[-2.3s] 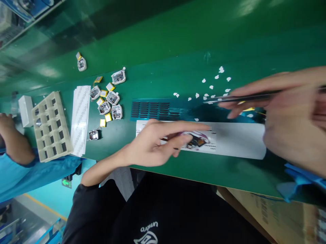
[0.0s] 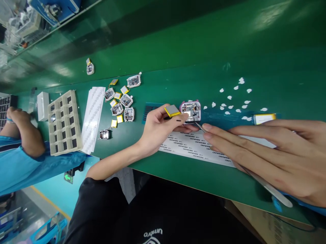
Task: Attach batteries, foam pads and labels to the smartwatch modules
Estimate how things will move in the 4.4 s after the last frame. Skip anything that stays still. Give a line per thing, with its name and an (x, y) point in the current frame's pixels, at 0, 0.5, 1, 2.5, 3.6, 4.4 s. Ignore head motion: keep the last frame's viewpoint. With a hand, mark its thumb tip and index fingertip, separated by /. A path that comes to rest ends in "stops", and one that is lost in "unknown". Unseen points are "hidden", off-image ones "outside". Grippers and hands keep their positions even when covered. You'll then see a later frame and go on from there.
metal tweezers: hidden hidden (244, 169) (241, 157) (242, 142) (231, 131)
purple smartwatch module with battery: (191, 111) (197, 112) (179, 101) (137, 58) stops
white smartwatch module with battery: (133, 81) (133, 81) (133, 81) (206, 137) (196, 134) (194, 132)
left hand: (248, 113)/(225, 118) (255, 121)/(227, 119) (232, 95)/(216, 90) (269, 135)/(277, 130) (258, 131)/(259, 130) (250, 130)/(253, 128)

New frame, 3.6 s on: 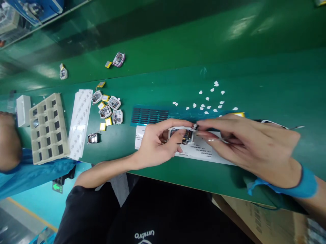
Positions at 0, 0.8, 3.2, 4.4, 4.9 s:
metal tweezers: (227, 140) (216, 130) (233, 109) (260, 117) (261, 116)
white smartwatch module with battery: (181, 135) (180, 131) (204, 138) (200, 140) (199, 139)
left hand: (238, 129)/(240, 128) (233, 128)/(236, 127) (242, 148)/(249, 144) (247, 159)/(256, 140) (246, 153)/(254, 138)
right hand: (246, 126)/(244, 125) (250, 122)/(244, 112) (259, 122)/(267, 137) (261, 123)/(255, 136) (263, 123)/(253, 133)

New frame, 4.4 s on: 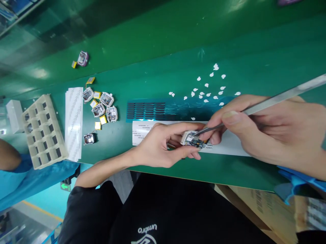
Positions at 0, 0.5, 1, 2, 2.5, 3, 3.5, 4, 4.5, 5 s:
metal tweezers: (260, 106) (261, 106) (256, 111) (257, 109) (256, 111) (272, 79) (204, 119) (217, 121) (215, 126) (244, 118)
white smartwatch module with battery: (193, 140) (191, 138) (193, 139) (193, 139) (192, 139) (150, 113) (149, 110) (145, 110) (166, 125) (127, 85)
left hand: (248, 153)/(256, 132) (246, 147)/(254, 130) (250, 148)/(256, 128) (250, 149)/(255, 129) (245, 145)/(255, 128) (204, 116)/(212, 109) (200, 109)/(203, 104) (195, 112)/(201, 106) (212, 132)/(224, 128) (198, 85)/(209, 86)
right hand: (261, 113)/(255, 128) (263, 114)/(252, 125) (267, 111)/(255, 125) (269, 112)/(257, 128) (262, 116)/(253, 127) (307, 86)/(278, 82) (239, 125)/(222, 117) (246, 124)/(227, 117) (248, 121)/(228, 116) (273, 100)/(281, 89)

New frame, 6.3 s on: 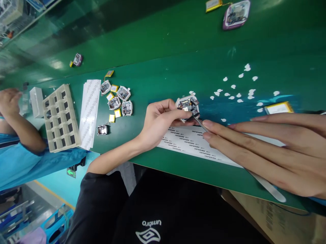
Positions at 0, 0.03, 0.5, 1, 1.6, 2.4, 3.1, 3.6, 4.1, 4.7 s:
metal tweezers: (239, 163) (239, 163) (235, 165) (256, 158) (254, 152) (208, 139) (230, 127) (224, 136) (236, 145) (236, 143)
white smartwatch module with battery: (188, 107) (188, 107) (189, 109) (189, 103) (173, 101) (112, 44) stops
purple smartwatch module with battery: (236, 15) (236, 15) (236, 15) (236, 15) (236, 15) (155, 42) (194, 123) (197, 124) (193, 128) (195, 127)
left hand: (239, 111)/(221, 117) (238, 110)/(221, 117) (242, 113)/(224, 119) (246, 108)/(223, 116) (256, 107)/(231, 104) (236, 35)/(238, 28) (268, 120)/(265, 111) (248, 119)/(265, 107) (255, 123)/(256, 123) (258, 123)/(259, 120)
right hand: (269, 151)/(260, 136) (269, 150)/(260, 135) (266, 151)/(245, 148) (268, 139)/(263, 124) (273, 128)/(281, 117) (271, 125)/(265, 118) (265, 120)/(271, 113) (267, 121)/(259, 119) (273, 119)/(266, 120) (272, 119)/(267, 118)

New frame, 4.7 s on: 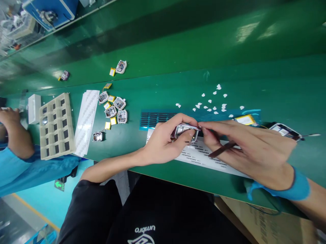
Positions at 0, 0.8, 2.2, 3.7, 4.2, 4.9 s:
metal tweezers: (223, 148) (223, 140) (210, 146) (230, 138) (222, 118) (292, 154)
purple smartwatch module with battery: (186, 133) (186, 132) (188, 133) (195, 138) (202, 136) (208, 153)
left hand: (241, 130)/(242, 128) (238, 127)/(239, 128) (233, 132)/(234, 128) (248, 144)/(249, 135) (253, 145)/(252, 133) (253, 160)/(265, 156)
right hand: (251, 127)/(246, 127) (249, 127)/(244, 125) (261, 137)/(244, 122) (246, 134)/(247, 138) (243, 131)/(252, 140) (325, 150)/(318, 172)

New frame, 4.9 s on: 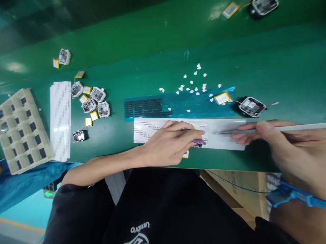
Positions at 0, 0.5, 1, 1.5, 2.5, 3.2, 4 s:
metal tweezers: (270, 129) (267, 129) (249, 87) (244, 101) (248, 95) (248, 101) (247, 99)
purple smartwatch module with battery: (197, 142) (197, 141) (189, 122) (194, 125) (199, 128) (191, 125) (189, 118)
small white square label: hidden hidden (188, 122) (190, 129) (201, 131) (192, 124) (186, 133)
left hand: (239, 141)/(248, 135) (239, 142)/(247, 139) (239, 137)/(247, 112) (240, 136)/(248, 112) (240, 126)/(242, 136) (242, 124)/(232, 135) (230, 129)/(243, 114)
right hand: (296, 121)/(289, 141) (293, 124)/(281, 136) (279, 81)/(255, 102) (296, 91)/(268, 102) (284, 84)/(264, 107) (291, 91)/(268, 103) (272, 95)/(254, 112)

